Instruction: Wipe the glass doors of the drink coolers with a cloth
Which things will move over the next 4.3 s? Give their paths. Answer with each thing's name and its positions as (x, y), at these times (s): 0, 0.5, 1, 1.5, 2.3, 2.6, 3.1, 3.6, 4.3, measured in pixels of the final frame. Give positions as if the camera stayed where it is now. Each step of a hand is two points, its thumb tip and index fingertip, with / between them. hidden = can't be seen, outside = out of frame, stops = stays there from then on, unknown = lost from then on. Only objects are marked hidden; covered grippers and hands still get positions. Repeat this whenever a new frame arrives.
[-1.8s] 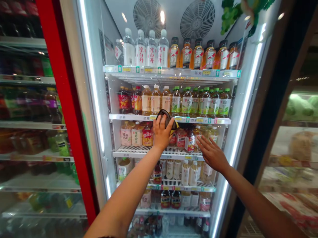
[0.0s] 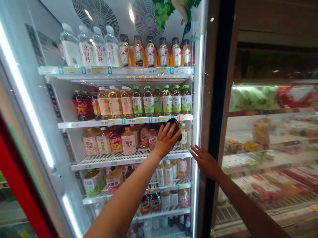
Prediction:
dark gray and yellow cloth: (172, 130) (188, 131) (202, 138) (204, 148) (186, 150) (176, 165) (161, 169) (146, 171) (115, 163)
left hand: (174, 139)/(181, 131) (188, 140)/(196, 132) (202, 147)/(210, 143) (204, 157)/(211, 155) (184, 158)/(193, 155) (177, 169)/(185, 168) (161, 172)/(169, 169) (146, 175)/(154, 170) (122, 172)/(121, 160)
right hand: (200, 159)/(188, 151) (208, 159)/(201, 145) (220, 158)/(216, 144) (222, 170)/(216, 156) (211, 168)/(205, 156) (199, 167)/(194, 156) (183, 169)/(175, 157) (168, 169)/(163, 158) (156, 176)/(146, 166)

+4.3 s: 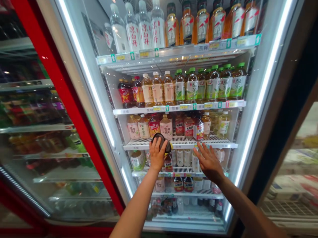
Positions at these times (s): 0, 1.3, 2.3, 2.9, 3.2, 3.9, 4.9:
dark gray and yellow cloth: (161, 143) (127, 146) (110, 157) (116, 169) (119, 159) (134, 173) (166, 166)
left hand: (166, 152)/(168, 142) (137, 153)/(130, 143) (119, 160)/(108, 153) (123, 170)/(115, 165) (125, 163)/(116, 157) (138, 176)/(138, 168) (166, 172)/(173, 164)
right hand: (202, 158)/(193, 149) (167, 153)/(154, 145) (159, 156)/(150, 147) (160, 157)/(151, 148) (160, 158)/(151, 148) (161, 158)/(151, 150) (205, 175)/(192, 168)

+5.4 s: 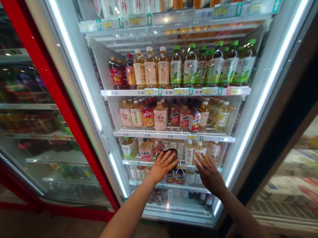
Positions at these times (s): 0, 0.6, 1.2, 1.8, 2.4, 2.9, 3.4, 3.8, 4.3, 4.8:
dark gray and yellow cloth: (168, 157) (182, 162) (211, 152) (236, 146) (236, 171) (221, 174) (199, 172) (179, 164) (153, 167) (145, 167)
left hand: (170, 163)/(178, 159) (186, 169)/(195, 168) (213, 159)/(225, 158) (234, 154)/(249, 151) (238, 176)/(247, 176) (223, 180)/(228, 179) (198, 177)/(205, 177) (179, 167)/(187, 165) (153, 169)/(159, 167) (145, 172)/(150, 167)
right hand: (204, 170)/(193, 159) (220, 178)/(209, 165) (230, 175)/(228, 160) (246, 179)/(251, 165) (258, 192)/(263, 178) (251, 197)/(253, 182) (227, 191)/(223, 177) (210, 186)/(206, 172) (176, 174)/(170, 164) (167, 171)/(158, 167)

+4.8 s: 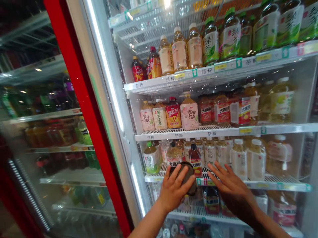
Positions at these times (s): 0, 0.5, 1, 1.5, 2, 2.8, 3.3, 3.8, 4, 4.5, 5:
dark gray and yellow cloth: (184, 178) (183, 168) (152, 163) (127, 155) (123, 150) (143, 184) (169, 178) (168, 171) (163, 182) (185, 177) (202, 178)
left hand: (184, 187)/(192, 177) (188, 177)/(191, 164) (154, 169)/(155, 159) (136, 161)/(132, 150) (130, 152)/(123, 143) (148, 187)/(146, 179) (174, 186)/(175, 176) (174, 176)/(173, 166) (165, 187)/(172, 179) (188, 184)/(196, 177) (204, 187)/(213, 179)
right hand: (222, 184)/(209, 175) (216, 177)/(210, 174) (216, 180)/(209, 170) (216, 182)/(210, 176) (215, 186)/(209, 177) (216, 182)/(210, 169) (216, 177)/(211, 176) (215, 175)/(210, 170) (215, 175)/(208, 166) (232, 168)/(236, 155) (237, 170)/(238, 160)

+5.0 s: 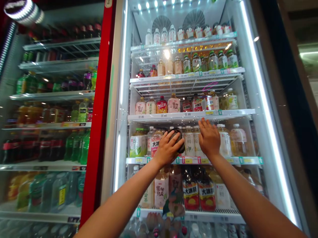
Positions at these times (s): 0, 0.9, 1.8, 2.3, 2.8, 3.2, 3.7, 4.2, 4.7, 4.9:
dark gray and yellow cloth: (176, 142) (173, 122) (201, 148) (208, 137) (223, 136) (228, 137) (237, 132) (253, 127) (274, 130) (257, 135)
left hand: (177, 152)/(184, 141) (179, 128)/(177, 115) (201, 158)/(211, 151) (209, 150)/(217, 138) (239, 144)/(233, 126) (210, 139)/(214, 128) (202, 144)/(205, 130) unknown
right hand: (201, 133)/(199, 119) (214, 138)/(204, 125) (227, 144)/(222, 131) (229, 144)/(225, 132) (254, 147)/(248, 131) (222, 141)/(219, 130) (227, 135)/(225, 125) (241, 131)/(242, 121) (257, 133)/(261, 123) (250, 141)/(248, 129)

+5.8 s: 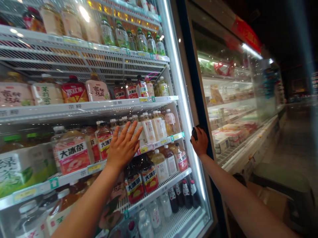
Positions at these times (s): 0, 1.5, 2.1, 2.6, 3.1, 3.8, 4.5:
dark gray and yellow cloth: (196, 134) (165, 152) (165, 137) (150, 144) (134, 160) (118, 148) (105, 190)
left hand: (139, 143)/(144, 127) (140, 144)/(144, 129) (140, 146)/(142, 130) (92, 181)/(87, 160) (92, 183)/(86, 163) (92, 184)/(86, 165) (66, 214)/(48, 193)
right hand: (193, 134)/(195, 126) (163, 157)/(156, 150) (163, 146)/(156, 138) (147, 153)/(139, 145) (134, 170)/(121, 168) (114, 158)/(107, 147) (109, 196)/(85, 203)

